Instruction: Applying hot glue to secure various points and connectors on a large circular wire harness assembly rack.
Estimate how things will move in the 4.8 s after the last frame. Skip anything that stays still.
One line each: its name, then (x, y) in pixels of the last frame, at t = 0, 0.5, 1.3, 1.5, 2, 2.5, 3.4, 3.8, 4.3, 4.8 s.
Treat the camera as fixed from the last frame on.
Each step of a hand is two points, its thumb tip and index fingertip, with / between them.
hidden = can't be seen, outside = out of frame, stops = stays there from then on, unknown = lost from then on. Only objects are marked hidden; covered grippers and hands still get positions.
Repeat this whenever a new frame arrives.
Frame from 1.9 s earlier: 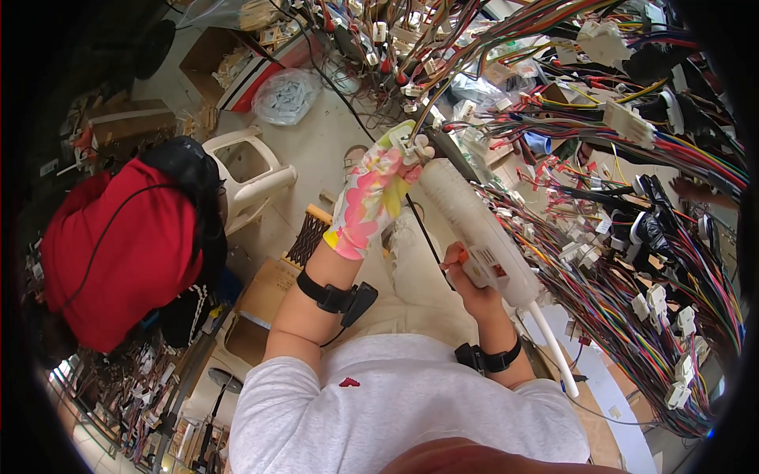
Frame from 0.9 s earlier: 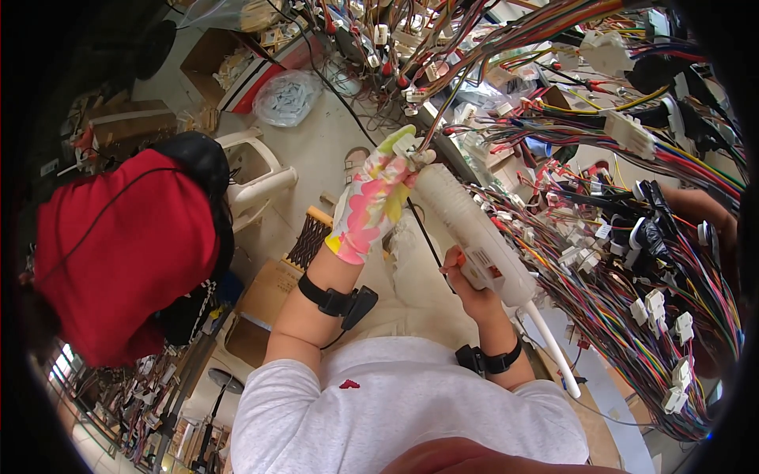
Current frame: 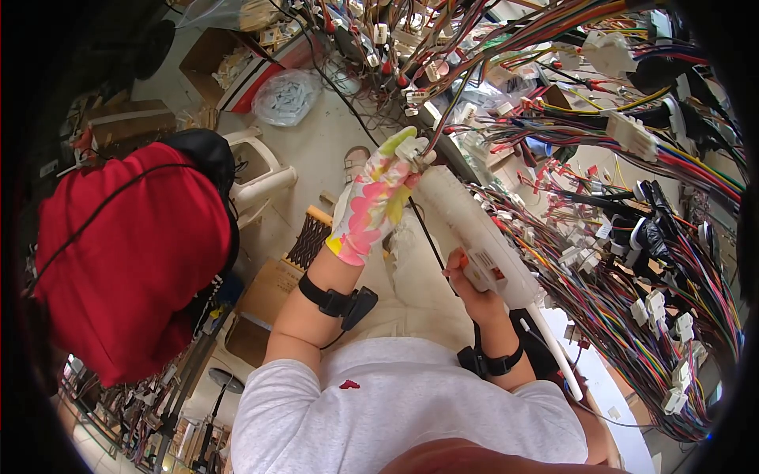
white hot glue gun: (477, 235) (478, 237) (477, 234) (471, 235) (466, 234) (472, 232) (473, 232) (471, 233) (471, 238) (462, 242)
left hand: (408, 161)/(412, 133) (402, 157)/(410, 134) (385, 147)/(418, 144) (381, 142)/(418, 143) (375, 145)/(412, 147) (379, 143)/(420, 147) (380, 146)/(422, 152) (386, 148)/(429, 157) (383, 148)/(426, 157) (380, 149)/(413, 154)

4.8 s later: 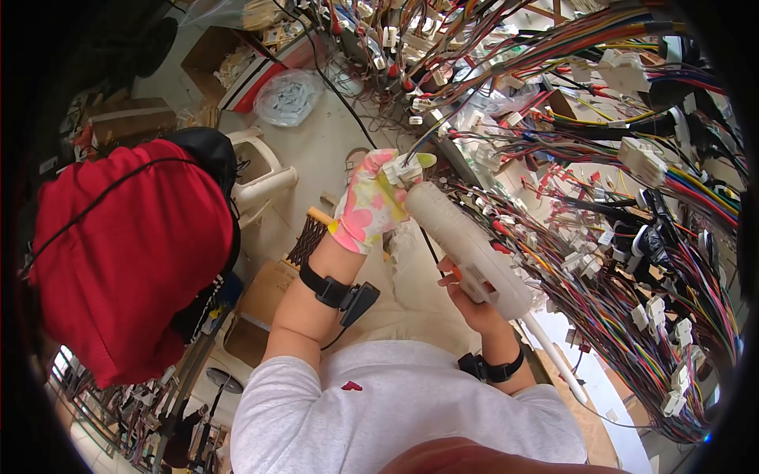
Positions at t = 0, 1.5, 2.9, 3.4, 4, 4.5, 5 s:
white hot glue gun: (466, 248) (469, 195) (463, 230) (432, 174) (425, 162) (422, 150) (431, 167)
multicolored wire harness with white connectors: (524, 55) (595, 68) (558, 28) (549, 20) (580, 12) (583, 30) (580, 11)
left hand: (386, 154)/(419, 159) (448, 82)/(462, 78) (425, 147)/(428, 152) (394, 123)/(405, 112) (427, 119)/(435, 109) (412, 131)/(427, 110) (402, 75)/(405, 61)
right hand: (452, 286)/(454, 255) (431, 248)/(449, 192) (435, 270)/(454, 216) (412, 229)/(419, 164) (391, 208)/(408, 131) (385, 204)/(419, 112) (391, 210)/(438, 125)

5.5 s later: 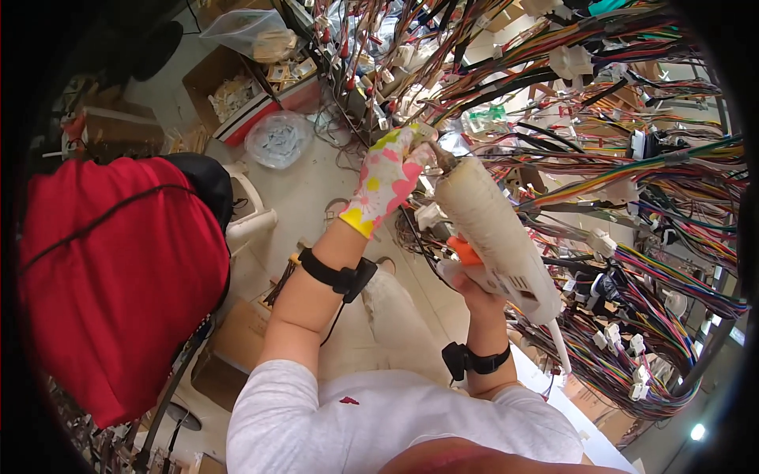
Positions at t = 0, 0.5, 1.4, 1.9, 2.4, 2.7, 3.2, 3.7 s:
white hot glue gun: (496, 237) (491, 236) (474, 260) (461, 295) (474, 310) (472, 302) (444, 274) (429, 254)
multicolored wire harness with white connectors: hidden hidden (542, 159) (514, 107) (524, 90) (519, 93) (468, 19) (492, 53)
left hand: (421, 149)/(423, 137) (436, 240)/(426, 186) (416, 260)/(410, 229) (371, 213)/(390, 205) (380, 221)/(390, 203) (380, 222)/(391, 207) (375, 212)/(385, 200) (365, 190)/(374, 184)
right hand: (453, 277)/(490, 227) (444, 282)/(471, 231) (444, 303)/(452, 244) (448, 331)/(458, 303) (465, 348)/(468, 324) (464, 339)/(471, 314) (440, 320)/(443, 293) (421, 304)/(429, 274)

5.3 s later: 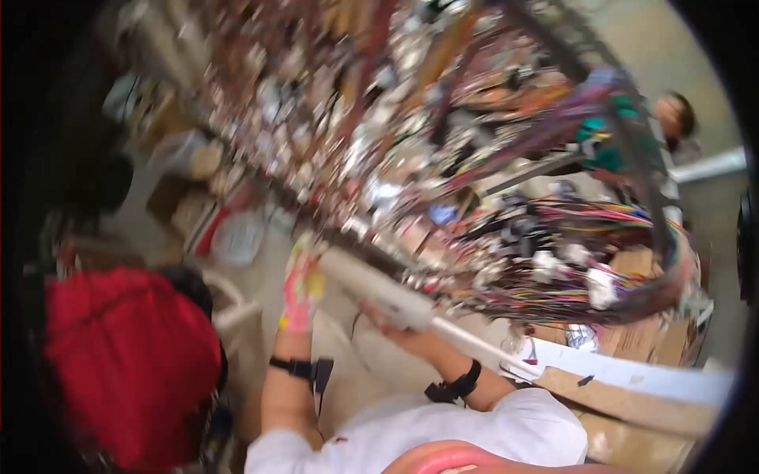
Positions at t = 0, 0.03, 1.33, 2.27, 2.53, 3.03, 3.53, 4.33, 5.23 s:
multicolored wire harness with white connectors: (362, 89) (357, 100) (358, 156) (353, 156) stops
left hand: (299, 261)/(304, 245) (301, 257)/(304, 242) (312, 253)/(313, 238) stops
right hand: (378, 334)/(370, 308) (381, 333)/(374, 307) (373, 313)/(368, 282) (373, 310)/(368, 289) (374, 311)/(369, 292) stops

